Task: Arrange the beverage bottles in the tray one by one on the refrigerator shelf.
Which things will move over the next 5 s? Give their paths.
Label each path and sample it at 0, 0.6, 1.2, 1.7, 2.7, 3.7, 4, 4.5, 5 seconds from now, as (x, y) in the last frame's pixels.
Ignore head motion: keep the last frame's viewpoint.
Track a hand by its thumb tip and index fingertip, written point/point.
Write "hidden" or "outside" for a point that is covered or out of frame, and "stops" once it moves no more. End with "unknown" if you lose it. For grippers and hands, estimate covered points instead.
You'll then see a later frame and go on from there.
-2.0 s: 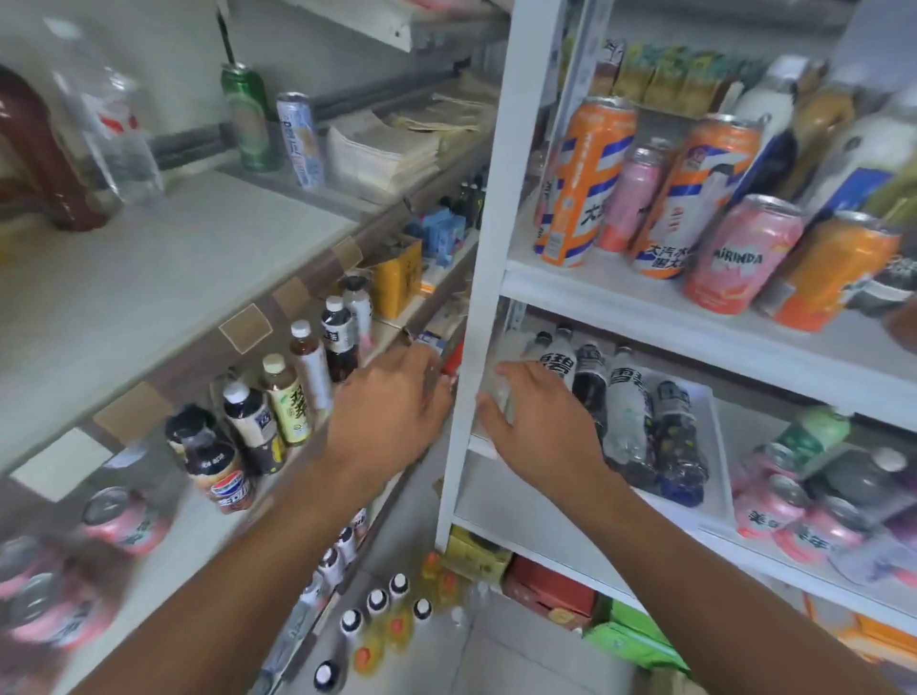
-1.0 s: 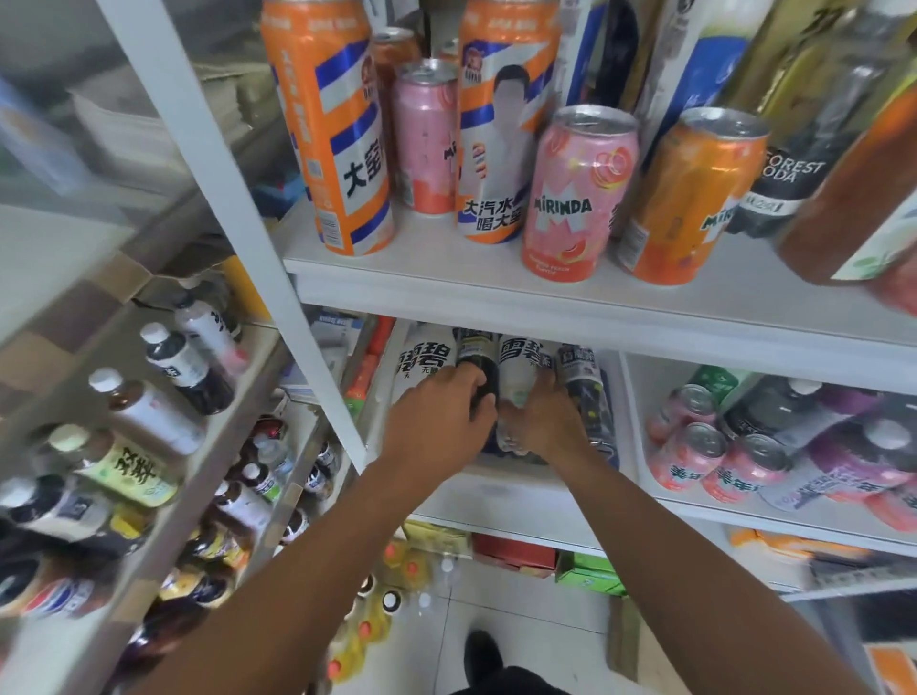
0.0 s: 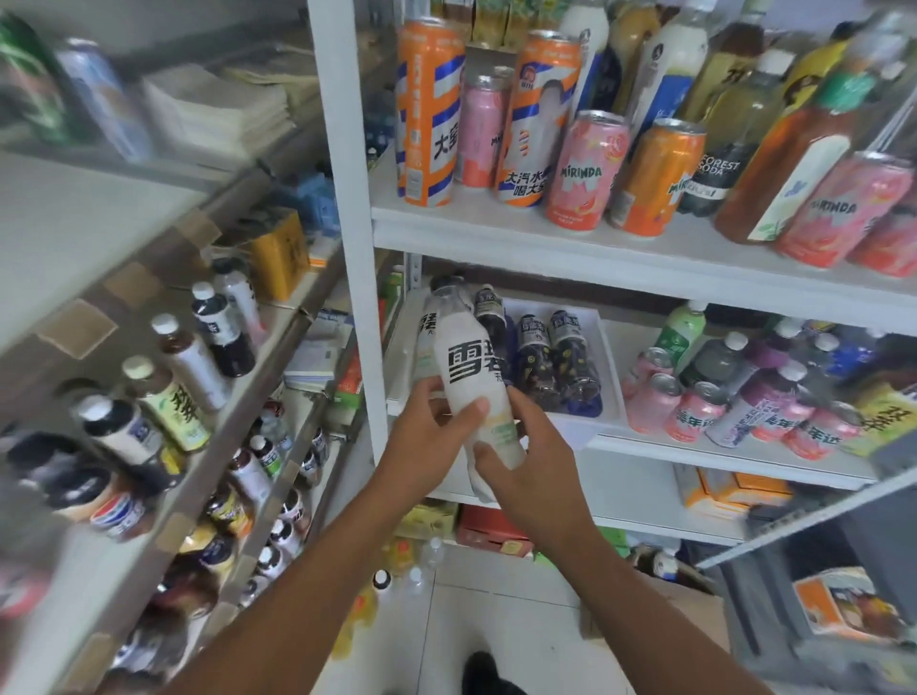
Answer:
white Sprite bottle with black cap: (471, 381) outside hidden hidden hidden hidden hidden hidden hidden
left hand: (489, 399)/(461, 382) (210, 691)/(112, 629) unknown
right hand: (477, 442)/(498, 389) outside/(200, 632) unknown

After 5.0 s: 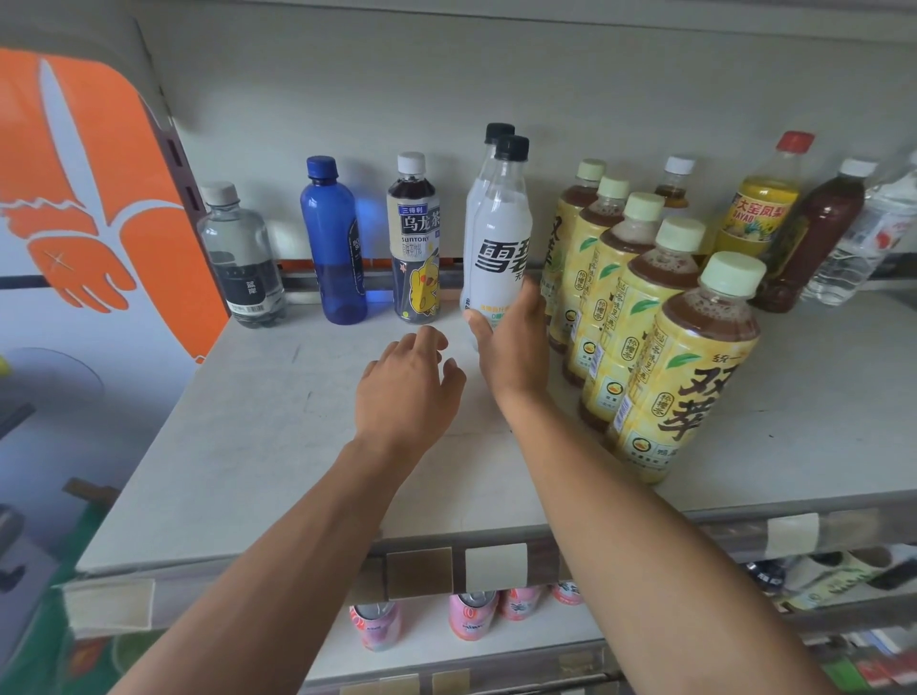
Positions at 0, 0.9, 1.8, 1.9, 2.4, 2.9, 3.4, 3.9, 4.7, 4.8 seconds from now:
left hand: (446, 357)/(437, 342) (460, 397)/(449, 366) unknown
right hand: (470, 309)/(522, 283) (500, 423)/(523, 378) unknown

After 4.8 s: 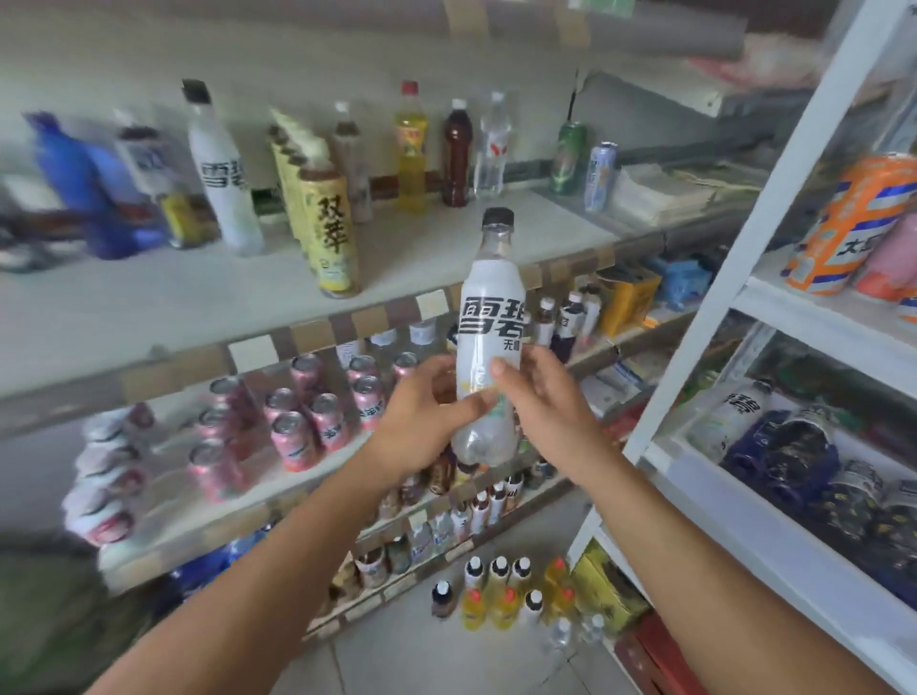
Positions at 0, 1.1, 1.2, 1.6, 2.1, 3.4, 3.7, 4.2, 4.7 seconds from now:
white Sprite bottle with black cap: (490, 341) (237, 220) (231, 214) (220, 194) (231, 193) (232, 188) (232, 187) (232, 185) (210, 180)
left hand: (497, 394)/(485, 366) (257, 289)/(233, 253) (246, 280)/(226, 244) (183, 254)/(187, 251) (192, 249)/(186, 243) (209, 257)/(202, 249) (208, 259)/(202, 251) (204, 258)/(198, 249) (200, 254)/(193, 241)
right hand: (485, 359)/(491, 350) (213, 272)/(262, 247) (208, 260)/(255, 240) (201, 235)/(246, 216) (216, 232)/(259, 206) (215, 236)/(261, 208) (216, 236)/(263, 206) (228, 251)/(265, 224) (240, 253)/(256, 240)

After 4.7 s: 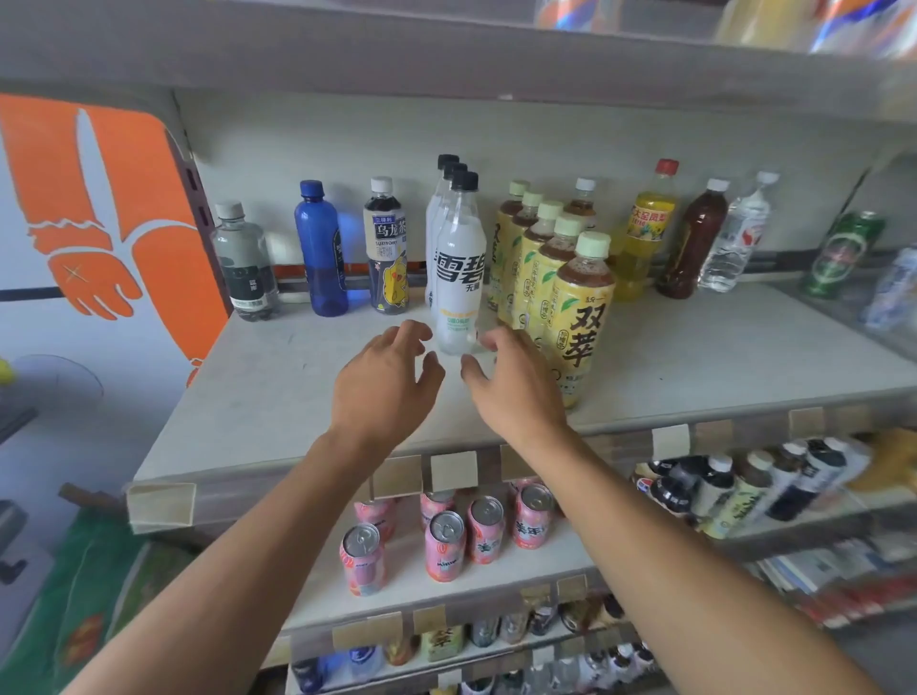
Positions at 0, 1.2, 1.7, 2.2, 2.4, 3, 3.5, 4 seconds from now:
left hand: (429, 350)/(423, 332) outside outside outside outside outside outside outside
right hand: (467, 353)/(483, 336) outside outside outside outside outside outside outside

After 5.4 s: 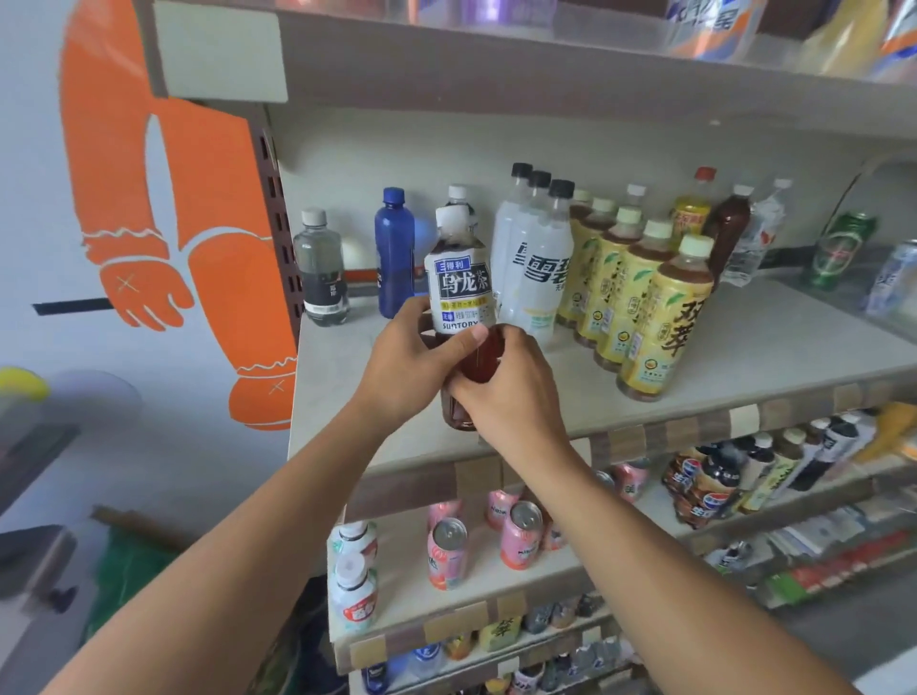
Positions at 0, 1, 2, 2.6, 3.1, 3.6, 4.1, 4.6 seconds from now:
dark oolong tea bottle with white and blue label: (461, 315) (471, 276) (465, 263) stops
left hand: (478, 329)/(456, 306) (443, 322)/(426, 310) (437, 331)/(424, 318) (446, 329)/(430, 316) (548, 371)/(544, 348) outside outside outside
right hand: (449, 367)/(477, 346) (452, 309)/(485, 295) (448, 301)/(482, 283) (456, 308)/(484, 297) (586, 381)/(601, 357) outside outside outside

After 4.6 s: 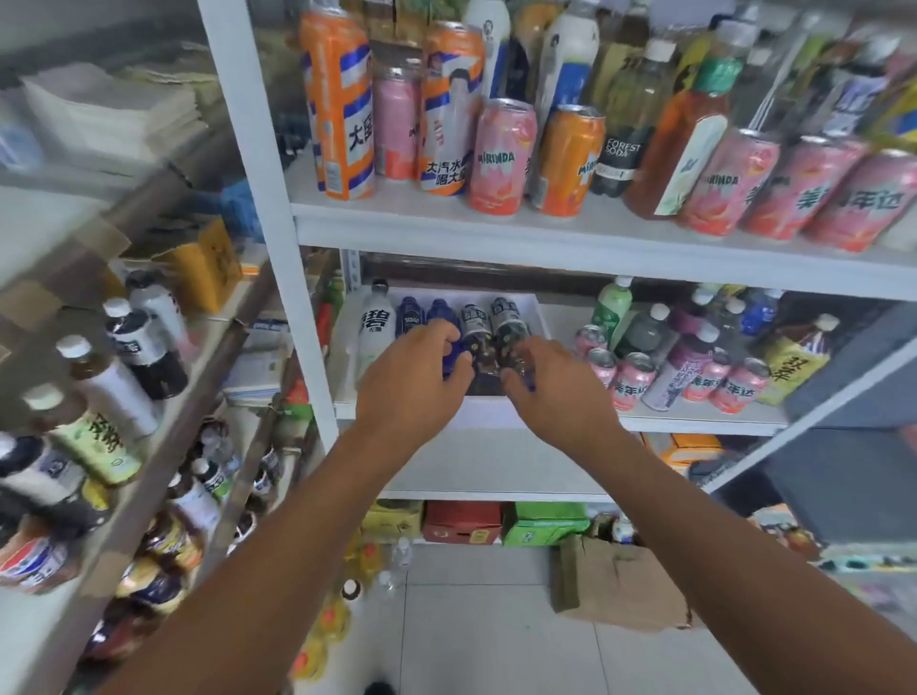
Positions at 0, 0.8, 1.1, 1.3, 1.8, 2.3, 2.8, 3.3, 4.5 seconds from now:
oolong tea bottle with patterned dark label: (512, 334) (508, 334) (510, 336) (513, 347) (429, 363) (244, 437) outside hidden hidden
left hand: (462, 347)/(454, 333) (482, 320)/(478, 316) (480, 318)/(476, 315) (477, 328)/(472, 323) (421, 347)/(417, 353) (245, 448)/(212, 431) outside unknown
right hand: (507, 370)/(520, 357) (497, 344)/(528, 321) (504, 348)/(528, 331) (504, 354)/(518, 345) (432, 404)/(448, 354) (268, 504)/(276, 430) outside unknown

